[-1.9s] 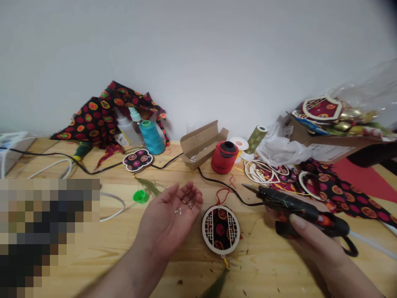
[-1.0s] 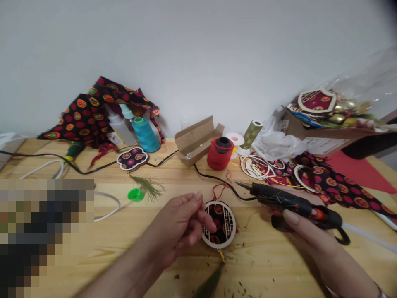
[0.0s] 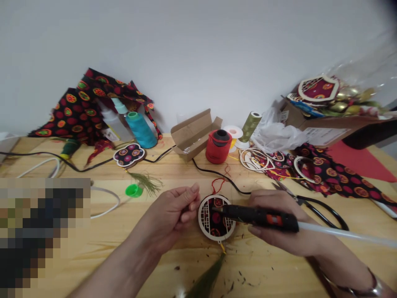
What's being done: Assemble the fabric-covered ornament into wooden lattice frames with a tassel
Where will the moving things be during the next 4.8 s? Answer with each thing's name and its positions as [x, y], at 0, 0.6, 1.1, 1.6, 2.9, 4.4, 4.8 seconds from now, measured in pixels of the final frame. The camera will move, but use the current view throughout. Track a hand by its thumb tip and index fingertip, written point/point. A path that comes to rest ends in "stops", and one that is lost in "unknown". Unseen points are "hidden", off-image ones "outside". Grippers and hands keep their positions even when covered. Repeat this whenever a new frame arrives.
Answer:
black hot glue gun: [259, 218] [251, 225] [253, 225] [253, 223] [305, 199] stops
left hand: [205, 187]/[196, 203] [204, 193]/[205, 188] [203, 193]/[203, 188] [206, 193]/[203, 195] [217, 201]/[220, 203] [204, 217]/[209, 216] [204, 217]/[207, 215]
right hand: [249, 226]/[261, 230] [244, 231]/[257, 236] [244, 231]/[259, 235] [245, 231]/[260, 236] [311, 214]/[286, 212] [313, 218]/[290, 222] [312, 218]/[290, 221]

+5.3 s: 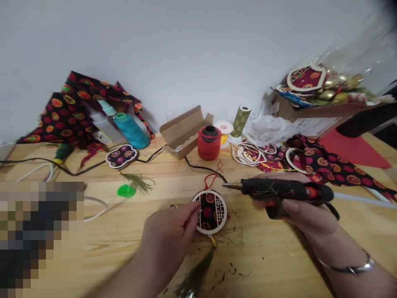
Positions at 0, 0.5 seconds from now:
left hand: [195, 211]/[201, 206] [190, 228]/[200, 216]

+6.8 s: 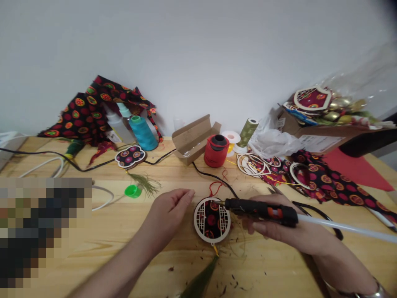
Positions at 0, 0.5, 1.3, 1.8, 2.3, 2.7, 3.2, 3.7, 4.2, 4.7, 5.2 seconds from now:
black hot glue gun: [261, 210] [253, 207] [262, 205] [253, 213] [252, 212] [264, 220] [261, 231] [255, 231] [253, 239] [243, 264] [241, 264]
left hand: [195, 191]/[199, 199] [196, 198]/[198, 212] [201, 207]/[198, 207] [209, 247]/[212, 199] [209, 244]/[214, 208] [209, 245]/[213, 211] [207, 240]/[212, 209] [208, 243]/[211, 211] [208, 241]/[211, 214] stops
right hand: [252, 226]/[247, 219] [243, 221]/[244, 223] [250, 220]/[240, 214] [243, 231]/[234, 224] [244, 230]/[237, 224] [258, 232]/[260, 227] [258, 238]/[263, 235] [251, 236]/[258, 236] [251, 241]/[257, 245] [257, 261]/[253, 262] [258, 259]/[253, 262]

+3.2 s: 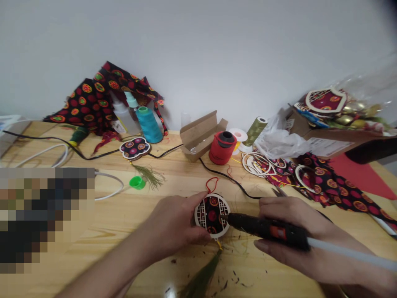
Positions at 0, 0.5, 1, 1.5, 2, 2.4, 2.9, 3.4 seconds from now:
black hot glue gun: [267, 230] [260, 229] [258, 238] [247, 261] [245, 261] [245, 262] [246, 261] [255, 256]
right hand: [264, 237]/[269, 234] [256, 234]/[263, 235] [255, 239]/[262, 244] [262, 259]/[257, 260] [262, 257]/[257, 260] [262, 257]/[256, 260] [263, 258]/[257, 262] [258, 257]/[261, 257]

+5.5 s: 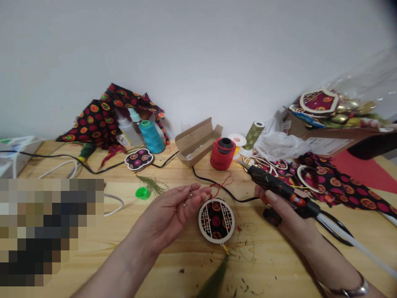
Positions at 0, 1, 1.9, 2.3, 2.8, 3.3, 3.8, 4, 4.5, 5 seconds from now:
left hand: [192, 194]/[199, 187] [217, 206]/[212, 207] [221, 216]/[220, 219] [217, 214]/[219, 212] [217, 220]/[219, 220] [216, 218]/[218, 220] [221, 218]/[223, 220] [204, 191]/[212, 202] [191, 189]/[195, 177] [190, 183]/[204, 177]

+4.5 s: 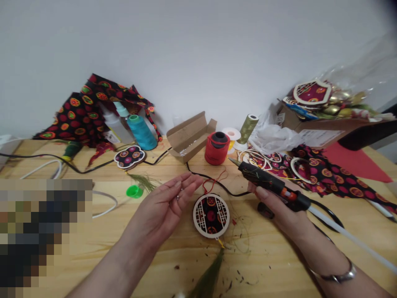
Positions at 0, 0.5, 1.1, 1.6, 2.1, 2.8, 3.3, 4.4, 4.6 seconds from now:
black hot glue gun: [273, 185] [272, 187] [268, 198] [260, 227] [264, 219] [257, 218] stops
left hand: [184, 186]/[188, 174] [182, 180]/[197, 173] [183, 182]/[189, 187] [190, 188]/[194, 184] [195, 190]/[198, 188] [192, 189]/[195, 186] [197, 188]/[197, 189] [197, 187]/[194, 191] [194, 186]/[193, 188]
right hand: [255, 189]/[251, 187] [255, 190]/[250, 189] [250, 204]/[252, 208] [260, 245]/[250, 220] [262, 232]/[254, 209] [259, 234]/[252, 209] [255, 234]/[251, 217] [251, 232]/[252, 221] [254, 233]/[250, 212]

